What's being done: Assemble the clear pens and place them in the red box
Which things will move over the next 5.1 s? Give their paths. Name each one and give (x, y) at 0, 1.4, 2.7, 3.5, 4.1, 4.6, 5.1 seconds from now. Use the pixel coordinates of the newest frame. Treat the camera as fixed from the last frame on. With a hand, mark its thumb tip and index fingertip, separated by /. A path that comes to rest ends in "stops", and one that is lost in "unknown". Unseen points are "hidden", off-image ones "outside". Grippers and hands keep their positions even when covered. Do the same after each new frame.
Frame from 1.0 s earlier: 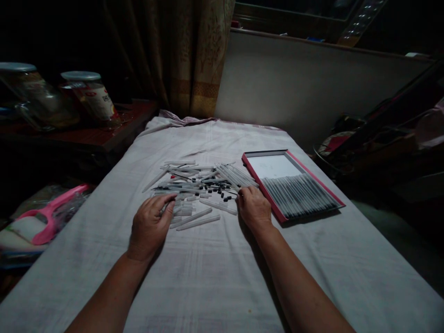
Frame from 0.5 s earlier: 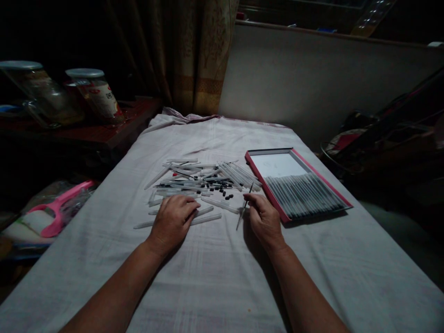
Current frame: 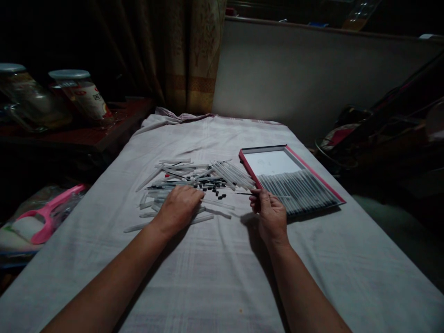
clear pen barrel: (214, 208) (187, 202) (205, 216) stops
left hand: (197, 201)/(200, 201) (180, 214)/(183, 206) (185, 220)/(191, 213) stops
right hand: (261, 187)/(252, 193) (231, 199)/(224, 191) (226, 214)/(223, 223) (225, 216)/(222, 218) (226, 215)/(223, 217) (226, 217)/(224, 220) (225, 217)/(225, 223)

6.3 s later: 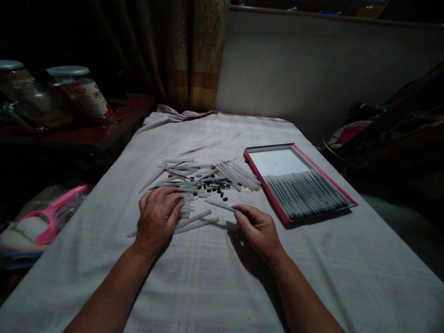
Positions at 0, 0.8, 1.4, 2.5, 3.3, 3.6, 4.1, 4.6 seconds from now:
clear pen barrel: (224, 207) (216, 225) (216, 225) (286, 195) hidden hidden hidden hidden
clear pen barrel: hidden hidden hidden hidden hidden (237, 186) (236, 194) (209, 213)
left hand: (181, 202)/(183, 199) (204, 228)/(206, 223) (205, 227)/(208, 225) (197, 218)/(202, 210) (198, 222)/(203, 217) (195, 220)/(200, 216) (194, 220)/(199, 214) (198, 223)/(202, 215)
right hand: (236, 214)/(231, 210) (230, 227)/(222, 227) (227, 228)/(221, 230) (290, 195)/(287, 194) (233, 202)/(230, 199) (241, 191)/(241, 186) (247, 193)/(243, 189) (227, 206)/(221, 199)

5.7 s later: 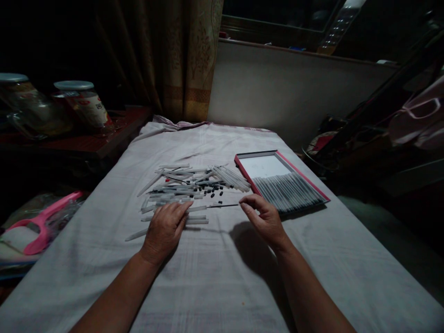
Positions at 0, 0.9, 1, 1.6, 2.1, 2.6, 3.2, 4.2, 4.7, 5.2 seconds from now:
clear pen barrel: (192, 210) (194, 210) (194, 210) (194, 210) (196, 210) (201, 214) (201, 213) (205, 216) stops
left hand: (186, 214)/(191, 203) (190, 216)/(194, 205) (190, 215)/(194, 204) (189, 215)/(193, 204) (191, 216)/(194, 210) (195, 219)/(197, 211) (196, 219)/(198, 212) (198, 222)/(200, 215) stops
right hand: (243, 204)/(241, 206) (218, 208)/(216, 206) (221, 208)/(218, 206) (223, 212)/(216, 205) (223, 204)/(220, 203) (219, 214)/(212, 211) (218, 214)/(212, 212) (219, 215)/(216, 220) (220, 218)/(217, 216) (219, 220)/(217, 216)

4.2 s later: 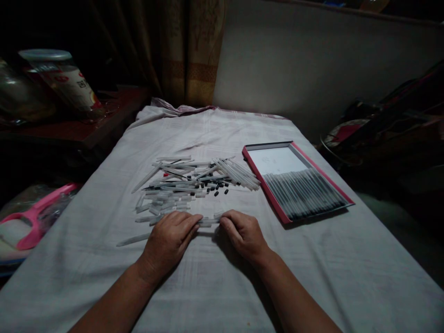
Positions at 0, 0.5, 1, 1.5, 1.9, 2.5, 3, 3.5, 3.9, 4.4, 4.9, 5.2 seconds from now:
clear pen barrel: (206, 220) (207, 221) (208, 222) (208, 224) (217, 218) (241, 192) (216, 211) (211, 216) (213, 218) (222, 204) (286, 192) (283, 190)
left hand: (198, 227)/(201, 219) (197, 227)/(201, 219) (200, 228)/(204, 220) (201, 229)/(205, 223) (211, 223)/(214, 215) (212, 199)/(211, 194) (186, 196)/(185, 200) (200, 208)/(202, 208) (204, 211)/(202, 213) (201, 204)/(198, 197) (206, 212)/(203, 207) (204, 212)/(201, 207)
right hand: (223, 220)/(219, 225) (224, 224)/(220, 222) (223, 226)/(220, 221) (225, 223)/(222, 228) (230, 219)/(224, 217) (257, 200)/(253, 196) (237, 215)/(229, 214) (226, 226)/(217, 227) (224, 225)/(217, 229) (237, 214)/(229, 211) (294, 194)/(289, 195) (292, 195)/(288, 192)

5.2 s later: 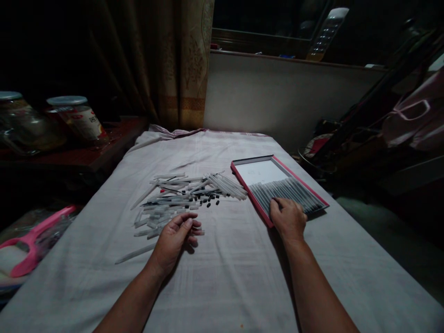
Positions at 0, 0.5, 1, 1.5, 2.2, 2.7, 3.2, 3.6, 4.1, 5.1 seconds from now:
clear pen barrel: hidden hidden hidden (195, 215) (191, 214) (185, 215) (185, 214) (187, 216) (192, 214) (200, 218)
black ink refill: hidden hidden hidden hidden hidden (217, 196) (217, 207) (206, 214) (208, 212) hidden
left hand: (197, 220)/(195, 217) (162, 202)/(166, 216) (169, 207)/(174, 209) (188, 223)/(191, 217) (185, 222)/(190, 214) (177, 220)/(186, 212) (176, 219)/(184, 211) (177, 221)/(186, 212) (183, 221)/(190, 214) (187, 226)/(197, 215)
right hand: (275, 201)/(272, 199) (236, 197)/(232, 194) (223, 197)/(222, 197) (217, 200)/(210, 197) (220, 187)/(219, 190) (222, 217)/(216, 209) (224, 212)/(220, 209) (222, 209)/(215, 214) (218, 214)/(208, 206) (212, 220)/(207, 218)

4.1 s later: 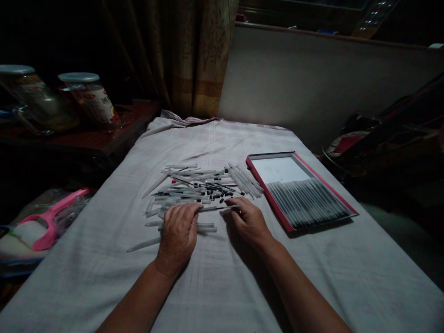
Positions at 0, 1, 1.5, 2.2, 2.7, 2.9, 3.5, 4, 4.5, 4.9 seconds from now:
clear pen barrel: (205, 209) (213, 214) (215, 217) (216, 218) (217, 219) (217, 219) (219, 221) (229, 205) (237, 195) (228, 204)
black pen end plug: hidden (223, 213) (226, 216) (228, 217) (227, 219) (226, 219) (228, 221) hidden hidden hidden
left hand: (195, 216)/(202, 209) (199, 221)/(210, 210) (200, 223)/(213, 214) (202, 224)/(214, 215) (202, 224)/(214, 215) (203, 224)/(214, 216) (207, 226)/(217, 219) (197, 211)/(201, 205) (208, 201)/(205, 200) (202, 208)/(202, 200)
right hand: (232, 211)/(221, 202) (226, 217)/(221, 215) (227, 219)/(224, 215) (228, 221)/(225, 216) (230, 220)/(226, 226) (230, 221)/(227, 224) (230, 219)/(231, 232) (243, 207)/(243, 215) (253, 200)/(250, 205) (246, 208)/(245, 216)

